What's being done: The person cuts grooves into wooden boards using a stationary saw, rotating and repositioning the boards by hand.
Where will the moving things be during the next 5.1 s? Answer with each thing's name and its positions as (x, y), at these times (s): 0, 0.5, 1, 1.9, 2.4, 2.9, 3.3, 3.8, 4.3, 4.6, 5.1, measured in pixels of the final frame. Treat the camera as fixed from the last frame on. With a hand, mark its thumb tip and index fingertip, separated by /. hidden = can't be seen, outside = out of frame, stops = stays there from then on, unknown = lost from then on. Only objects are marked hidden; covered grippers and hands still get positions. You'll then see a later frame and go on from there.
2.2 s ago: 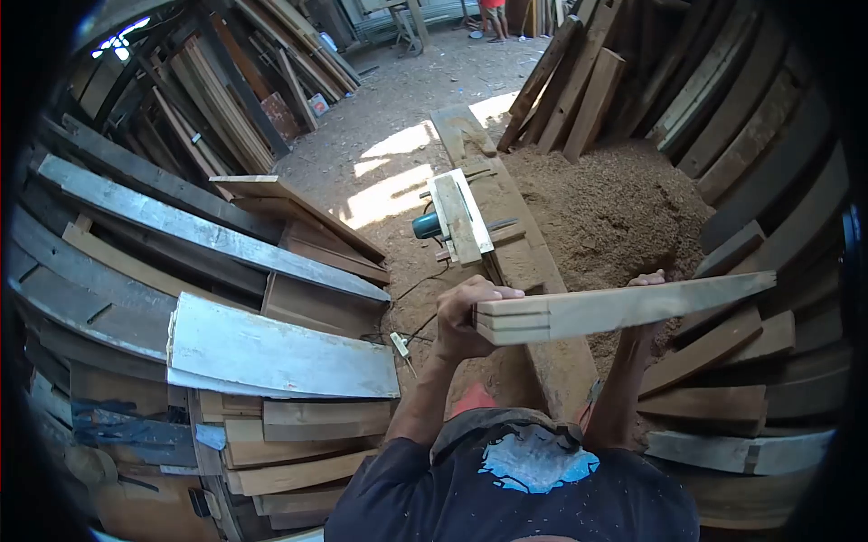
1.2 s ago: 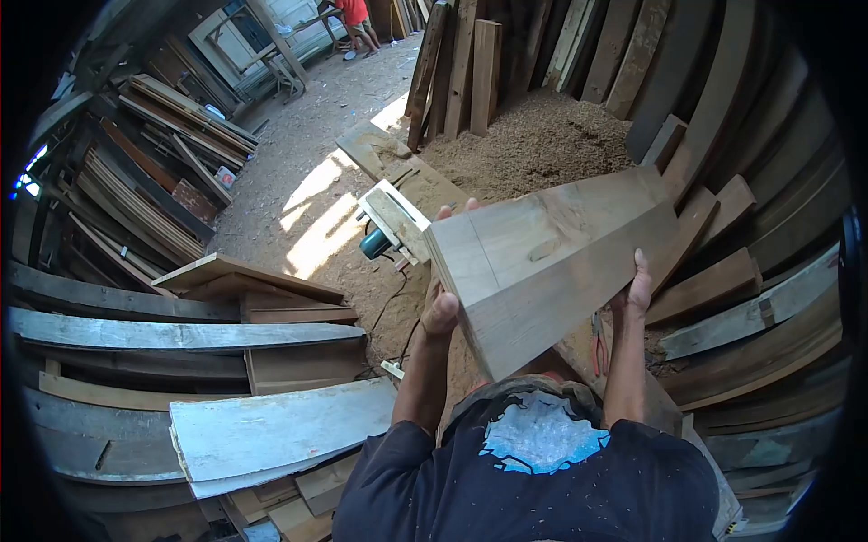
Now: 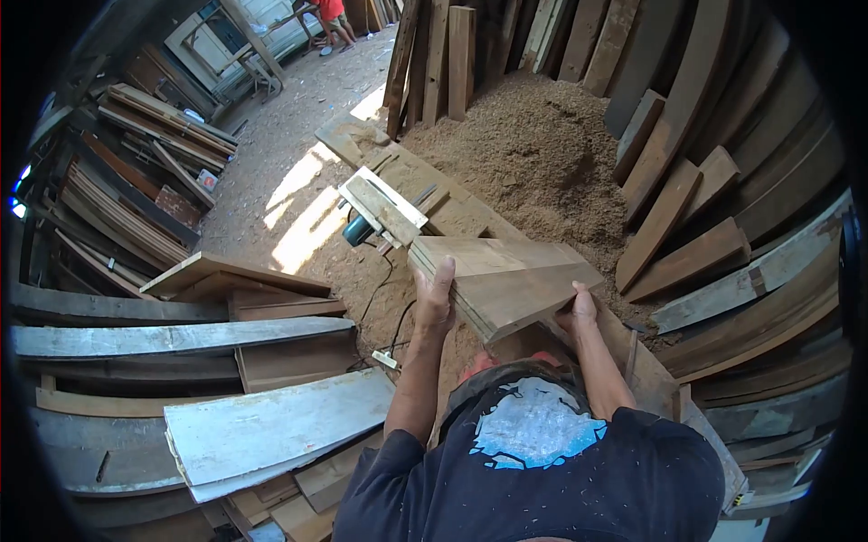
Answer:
wide two-tone wooden board: (505, 280) (514, 307) (528, 320) (535, 331) (533, 330) (525, 247) (571, 249) (565, 248) (609, 224) (629, 200) (638, 189)
left hand: (443, 261)/(431, 240) (428, 371)/(427, 342) (433, 371)/(433, 351) (444, 363)/(444, 340) (459, 366)/(467, 343) (427, 283)/(444, 250) (572, 314)/(535, 240) (583, 284)/(550, 225) (637, 239)/(607, 203) (639, 219)/(626, 202) (576, 282)/(575, 282)
right hand: (573, 281)/(566, 276) (557, 310)/(547, 318) (578, 318)/(586, 302) (626, 314)/(611, 321) (630, 288)/(623, 288) (623, 271)/(617, 263) (595, 252)/(577, 247) (599, 262)/(584, 257) (618, 264)/(607, 268) (641, 242)/(648, 215) (640, 216)/(646, 210)

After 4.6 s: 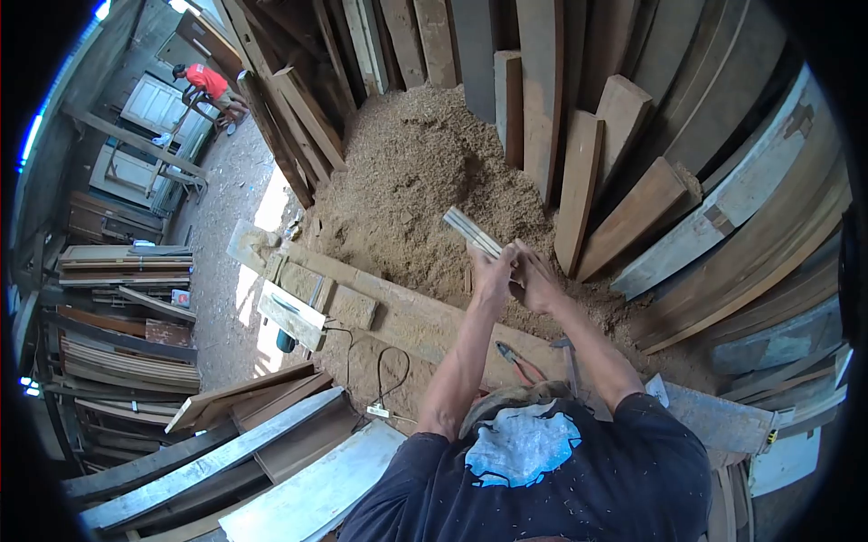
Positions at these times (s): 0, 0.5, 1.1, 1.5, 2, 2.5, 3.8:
wide two-tone wooden board: (481, 240) (492, 214) (509, 216) (522, 214) (557, 204) (575, 203) (575, 203)
left hand: (506, 251)/(487, 234) (464, 339)/(468, 335) (469, 385)/(465, 378) (472, 390)/(467, 383) (464, 394)/(458, 388) (452, 414)/(447, 409) (391, 520)/(385, 530)
right hand: (517, 277)/(516, 243) (512, 241)/(522, 225) (522, 221)/(537, 212) (540, 221)/(556, 212) (576, 198)/(588, 197) (526, 294)/(533, 304) (366, 478)/(371, 473)

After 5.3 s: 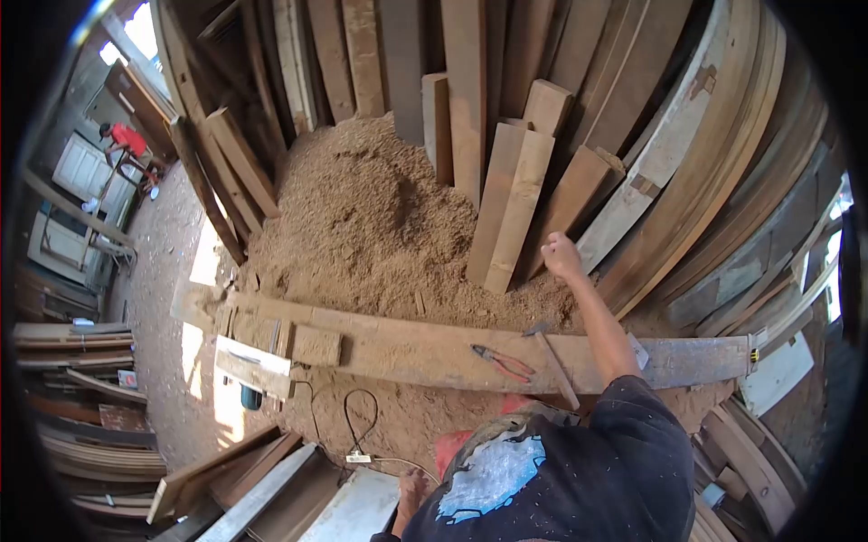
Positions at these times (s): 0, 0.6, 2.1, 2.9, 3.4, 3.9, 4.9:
wide two-tone wooden board: (510, 207) (511, 199) (464, 286) (444, 293) (437, 298) (429, 305) (458, 334)
narrow brown wooden board: (514, 123) (514, 123) (514, 183) (502, 252) (495, 253) (485, 259) (482, 270)
narrow brown wooden board with grooved end: (572, 201) (572, 201) (572, 201) (572, 201) (565, 199) (540, 237) (558, 277)
left hand: (420, 466)/(419, 465) (470, 443)/(466, 449) (505, 262)/(466, 247) (505, 264)/(462, 253) (501, 263)/(458, 251) (502, 267)/(461, 255) (522, 275)/(485, 267)
right hand: (542, 247)/(550, 239) (538, 151)/(550, 134) (526, 146)/(525, 131) (523, 270)/(520, 243) (592, 171)/(605, 162) (554, 237)/(565, 221) (582, 292)/(590, 277)

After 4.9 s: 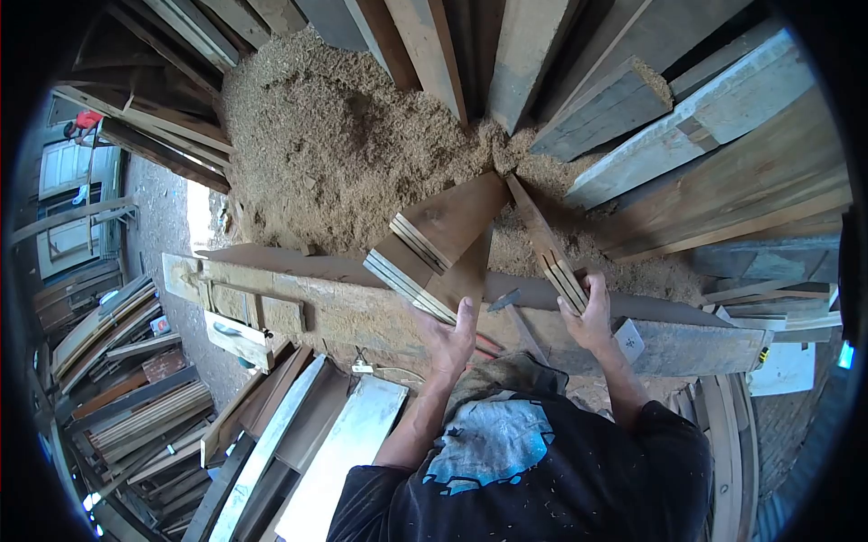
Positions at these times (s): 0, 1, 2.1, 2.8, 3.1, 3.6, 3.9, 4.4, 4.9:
wide two-tone wooden board: (431, 280) (506, 123) stops
narrow brown wooden board: (449, 222) (498, 18) (498, 18) (498, 18) (498, 18) hidden hidden hidden hidden
narrow brown wooden board with grooved end: (547, 245) (514, 229) (194, 371) (169, 417) (168, 414) (140, 358) (145, 358) stops
left hand: (466, 298)/(417, 279) (533, 281)/(505, 206) (197, 466)/(176, 415) (125, 462)/(121, 453) (130, 461)/(124, 449) (136, 424)/(112, 436) (146, 424)/(119, 426) (142, 414)/(123, 428) (138, 411)/(123, 415)
right hand: (565, 299)/(581, 280) (530, 350)/(577, 282) (329, 414)/(298, 390) (196, 443)/(181, 416) (206, 429)/(181, 401) (223, 378)/(217, 370) (224, 384)/(220, 374) (222, 382)/(219, 372) (218, 377)/(212, 369)

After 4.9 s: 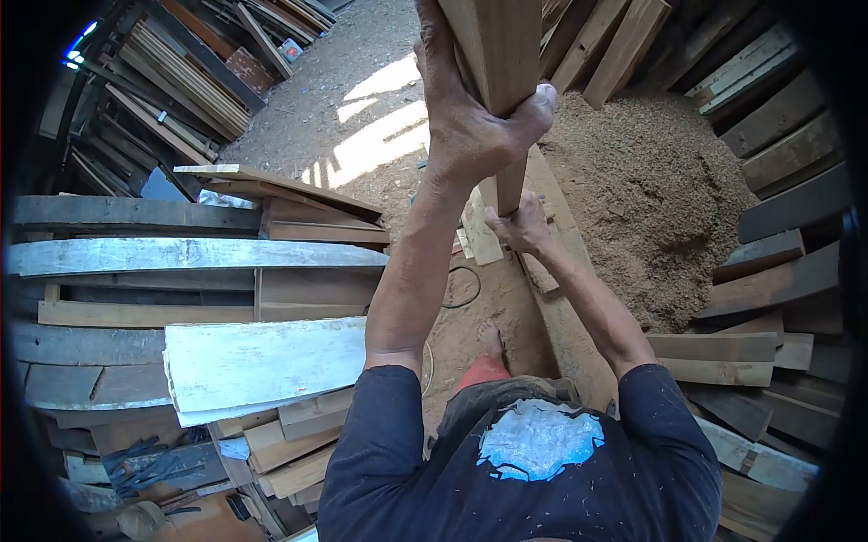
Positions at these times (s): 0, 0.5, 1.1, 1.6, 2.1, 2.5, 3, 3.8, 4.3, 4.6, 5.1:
narrow brown wooden board with grooved end: (502, 75) (489, 63) (475, 50) (470, 84) (461, 79) (453, 70) (436, 51) (475, 117) (547, 89) (540, 80) (516, 76)
left hand: (544, 94)/(487, 22) (507, 66)/outside (487, 42)/outside (472, 22)/outside (458, 10)/outside (449, 1)/outside outside (476, 57)/outside (598, 124)/outside (570, 115)/outside (539, 88)/outside
right hand: (491, 215)/(495, 200) (483, 193)/(488, 180) (475, 173)/(480, 163) (466, 151)/(475, 149) (458, 138)/(464, 129) (452, 125)/(457, 112) (437, 102)/(446, 98) (526, 170)/(506, 146) (509, 236)/(516, 226) (495, 227)/(501, 220) (490, 209)/(497, 201)

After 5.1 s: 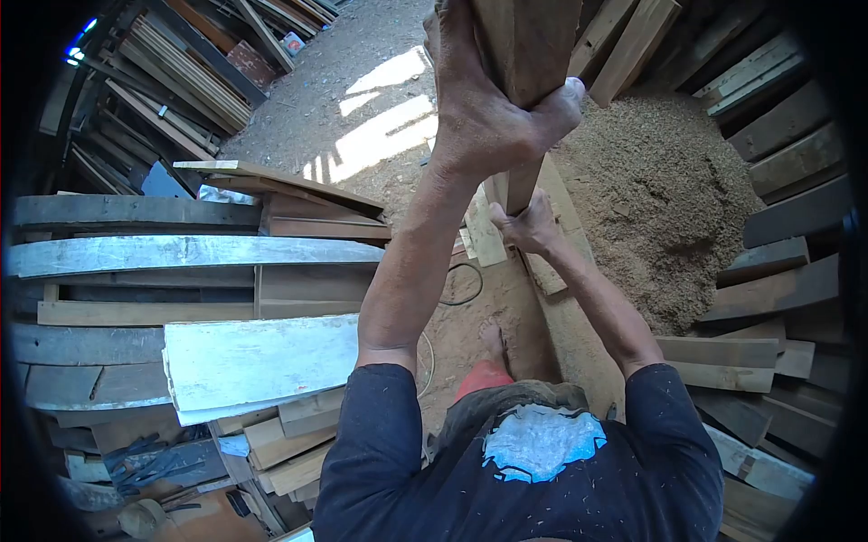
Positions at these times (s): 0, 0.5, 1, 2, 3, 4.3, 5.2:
narrow brown wooden board with grooved end: (526, 75) (511, 64) (497, 47) (472, 77) (450, 18) (579, 290) (394, 80)
left hand: (555, 91)/outside (527, 71)/outside (511, 39)/outside outside outside (444, 377)/(406, 360) (591, 292)/(461, 83)
right hand: (495, 212)/(502, 203) (485, 186)/(495, 187) (480, 175)/(487, 162) (462, 132)/(471, 131) (438, 84)/(448, 80) (695, 207)/(675, 201) (590, 301)/(592, 283)

